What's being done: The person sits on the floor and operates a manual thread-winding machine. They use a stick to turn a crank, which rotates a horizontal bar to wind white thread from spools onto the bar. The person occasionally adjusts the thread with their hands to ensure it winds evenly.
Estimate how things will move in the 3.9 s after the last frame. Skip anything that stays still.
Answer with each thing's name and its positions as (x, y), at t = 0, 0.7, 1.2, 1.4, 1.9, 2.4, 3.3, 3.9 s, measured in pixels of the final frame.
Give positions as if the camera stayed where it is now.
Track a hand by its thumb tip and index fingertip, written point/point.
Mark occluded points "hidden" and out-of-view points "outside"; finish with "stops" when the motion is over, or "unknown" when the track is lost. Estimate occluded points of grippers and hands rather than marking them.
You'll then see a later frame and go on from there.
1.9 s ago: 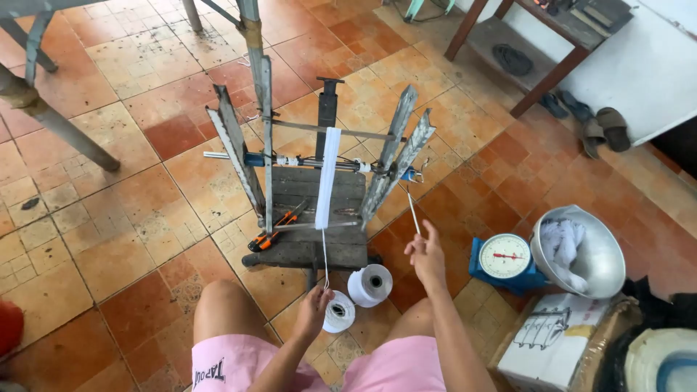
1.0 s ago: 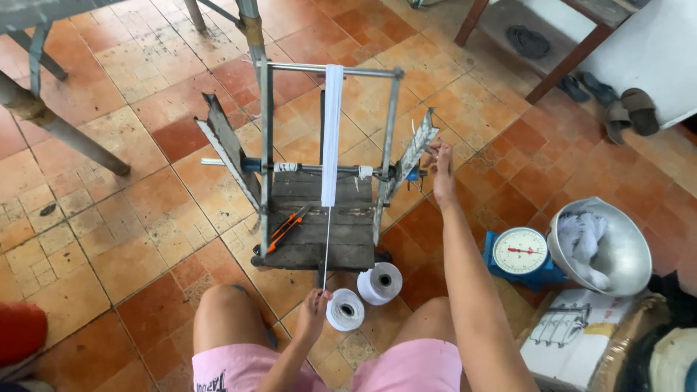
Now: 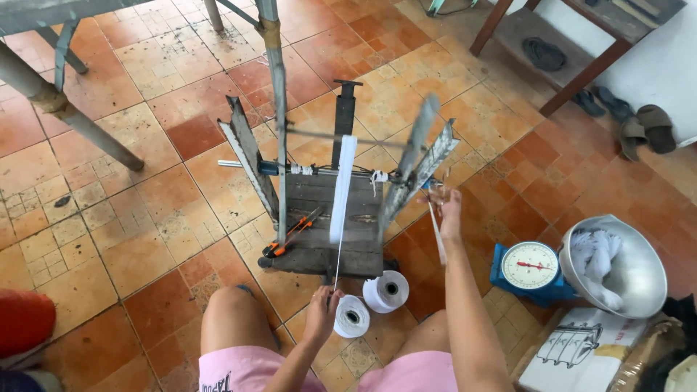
metal winding reel: (343, 180) (340, 184) (345, 158) (346, 175) (342, 175) (346, 160) (343, 189) (345, 185)
white crank stick: (437, 232) (420, 226) (427, 142) (423, 204) (421, 165) (428, 158) (448, 222) (434, 229)
white thread: (339, 259) (340, 273) (343, 243) (345, 231) (343, 246) (345, 242) (339, 273) (339, 267)
right hand: (452, 189)/(434, 192) (450, 186)/(441, 178) (458, 156)/(454, 158) (451, 182)/(445, 181) (446, 168)/(448, 170) (461, 163)/(453, 164) (455, 187)/(445, 188) (452, 186)/(449, 188)

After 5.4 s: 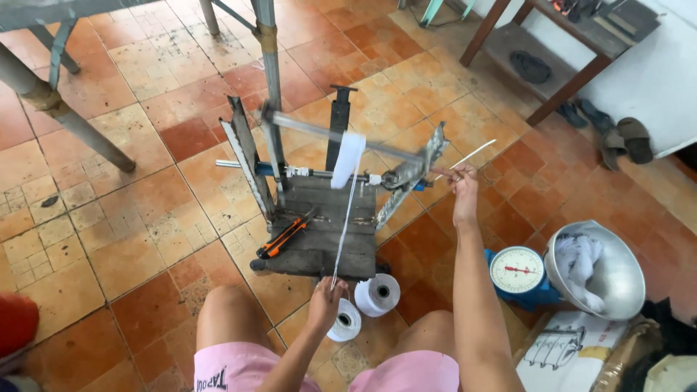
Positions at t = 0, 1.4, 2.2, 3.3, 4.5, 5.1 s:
metal winding reel: (344, 163) (344, 157) (346, 157) (341, 186) (342, 178) (333, 186)
white crank stick: (472, 155) (445, 130) (447, 139) (409, 226) (388, 212) (380, 218)
white thread: (343, 234) (343, 235) (342, 241) (336, 269) stops
left hand: (340, 284)/(344, 288) (338, 283)/(340, 291) (338, 285)/(342, 290) (337, 283)/(341, 289) (335, 302)/(337, 312) (334, 300)/(334, 306)
right hand: (463, 173)/(459, 173) (454, 178)/(446, 177) (453, 169)/(448, 167) (441, 187)/(431, 185) (422, 183)/(426, 181) (446, 313)/(434, 324)

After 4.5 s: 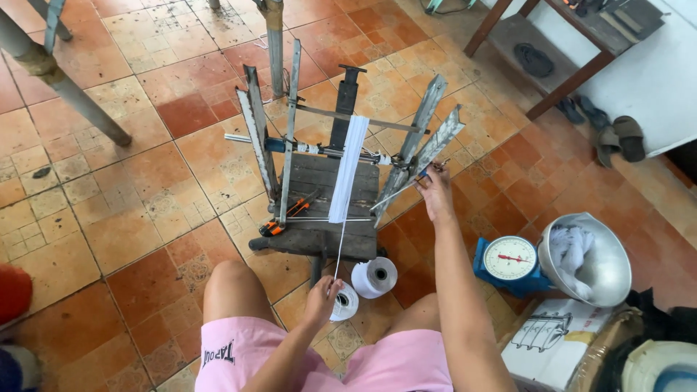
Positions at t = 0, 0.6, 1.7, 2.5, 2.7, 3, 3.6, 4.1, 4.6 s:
white crank stick: (394, 194) (394, 194) (394, 194) (408, 198) (419, 203) (433, 205) (456, 134) (452, 182) (462, 149)
white thread: (340, 248) (337, 248) (335, 246) (343, 242) (340, 248) (342, 245) (352, 209) (341, 218) (327, 238)
left hand: (339, 280)/(340, 290) (336, 279)/(336, 285) (337, 277)/(337, 282) (340, 259)/(349, 268) (334, 262)/(343, 270) (339, 264)/(348, 273) (336, 260)/(345, 271) (337, 258)/(344, 270) (331, 262)/(338, 278)
right hand: (430, 166)/(433, 164) (460, 284)/(447, 294) (439, 263)/(440, 250) (393, 207)/(383, 206) (412, 219)/(415, 213) (437, 223)/(441, 224) (472, 98)/(466, 97) (467, 190)/(467, 194) (475, 134)/(470, 144)

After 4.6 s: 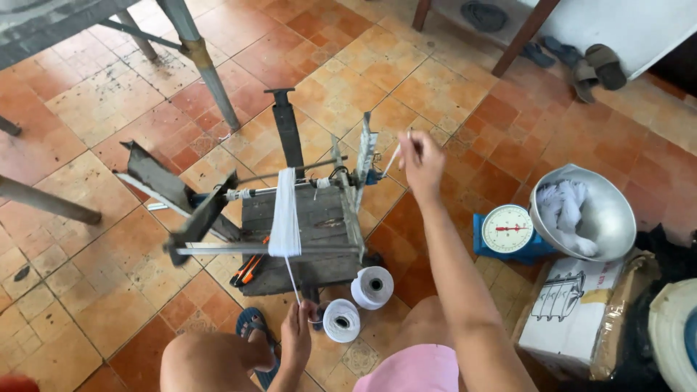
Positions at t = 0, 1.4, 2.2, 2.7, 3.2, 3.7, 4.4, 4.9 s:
metal winding reel: (283, 207) (283, 194) (287, 197) (285, 209) (288, 185) (290, 184) (292, 185) (284, 213)
white crank stick: (393, 157) (421, 169) (410, 206) (389, 156) (381, 182) (386, 185) (380, 220) (386, 186)
white thread: (292, 278) (300, 259) (302, 289) (302, 287) (298, 256) (302, 249) (304, 254) (315, 293)
left hand: (302, 302)/(314, 316) (311, 306)/(321, 317) (305, 303)/(315, 315) (309, 305)/(319, 320) (308, 309)/(318, 321) (311, 313)/(321, 324) (314, 311)/(324, 319) (319, 305)/(328, 311)
right hand: (401, 138)/(400, 149) (454, 173)/(447, 190) (441, 213)/(435, 225) (399, 123)/(396, 132) (386, 185)/(380, 187) (378, 180)/(374, 180) (373, 194)/(370, 206) (400, 184)/(396, 166)

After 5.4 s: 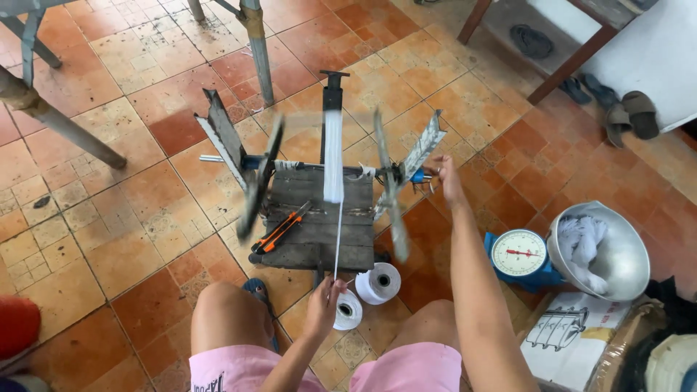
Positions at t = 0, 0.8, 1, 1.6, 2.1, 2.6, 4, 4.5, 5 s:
metal winding reel: (331, 169) (333, 173) (334, 181) (333, 161) (332, 190) (333, 170) (337, 149) (335, 188) (335, 168)
white crank stick: (432, 198) (425, 215) (423, 219) (410, 204) (398, 191) (406, 229) (427, 143) (433, 155) (413, 194)
white thread: (338, 240) (344, 235) (338, 266) (336, 245) (340, 267) (335, 252) (336, 241) (342, 257) (338, 230)
right hand: (445, 161)/(433, 161) (424, 163)/(427, 165) (436, 191)/(437, 183) (440, 154)/(437, 151) (415, 201)/(411, 198) (412, 192)/(404, 194) (457, 143)/(445, 147) (456, 189)/(455, 188) (439, 170)/(432, 169)

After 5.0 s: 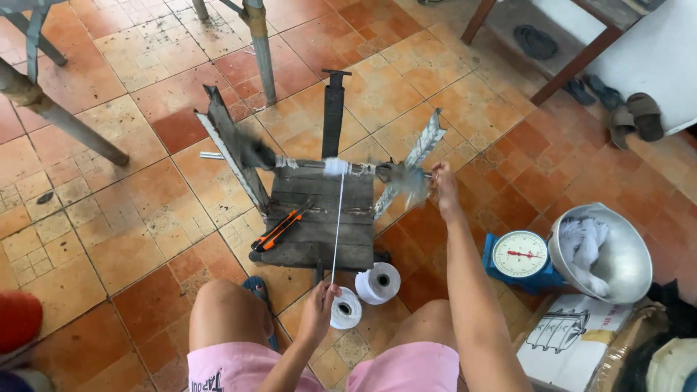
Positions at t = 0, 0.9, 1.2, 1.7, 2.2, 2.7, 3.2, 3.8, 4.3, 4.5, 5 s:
metal winding reel: (335, 167) (339, 176) (335, 170) (339, 152) (339, 156) (333, 191) (337, 166) (331, 166) (333, 146) (332, 165) (334, 158)
white crank stick: (414, 194) (448, 151) (439, 147) (426, 142) (445, 130) (435, 209) (420, 192) (413, 150) (439, 123) (415, 172) (422, 143)
white thread: (338, 229) (341, 239) (340, 235) (338, 241) (341, 229) (340, 271) (344, 222) (339, 234) (337, 231) (339, 227) (339, 237)
left hand: (333, 287)/(338, 296) (334, 286)/(337, 295) (335, 282)/(340, 290) (337, 283)/(341, 290) (336, 284)/(340, 290) (339, 278)/(343, 285) (338, 274)/(344, 281) stops
right hand: (440, 170)/(432, 169) (465, 173)/(454, 170) (448, 164)/(436, 165) (460, 154)/(452, 153) (465, 166)/(452, 163) (448, 192)/(444, 181) (442, 164)/(431, 171) (444, 156)/(432, 162) (450, 152)/(446, 151) (440, 165)/(430, 168) (444, 160)/(442, 154)

